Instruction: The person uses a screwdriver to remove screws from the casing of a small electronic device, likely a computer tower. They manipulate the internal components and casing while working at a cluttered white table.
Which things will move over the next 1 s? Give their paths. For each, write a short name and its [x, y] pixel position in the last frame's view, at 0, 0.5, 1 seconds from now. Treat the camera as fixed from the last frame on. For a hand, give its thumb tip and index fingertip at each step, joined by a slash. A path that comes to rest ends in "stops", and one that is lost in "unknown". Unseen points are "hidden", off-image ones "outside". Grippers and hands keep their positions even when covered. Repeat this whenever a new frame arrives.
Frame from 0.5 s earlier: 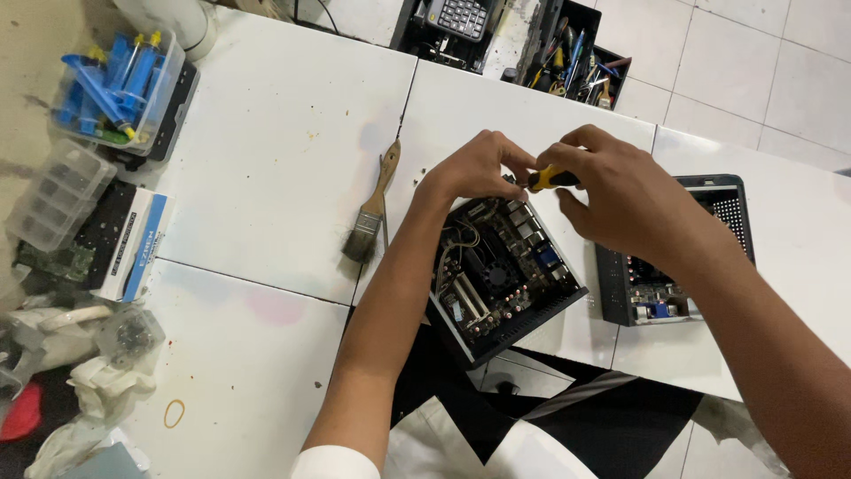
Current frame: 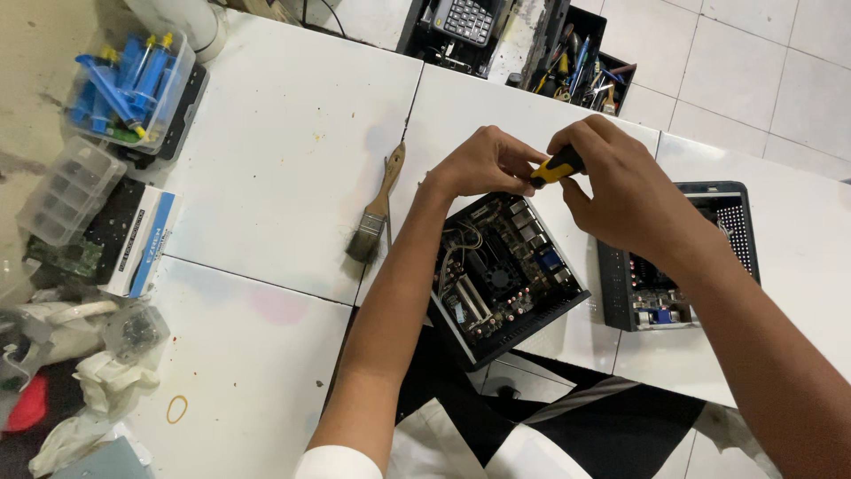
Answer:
yellow and black screwdriver: [556, 168] [570, 162] [629, 125]
left hand: [532, 197]/[552, 161] [534, 193]/[555, 150] [526, 182]/[528, 171]
right hand: [567, 180]/[552, 154] [584, 176]/[577, 145] [663, 138]/[664, 91]

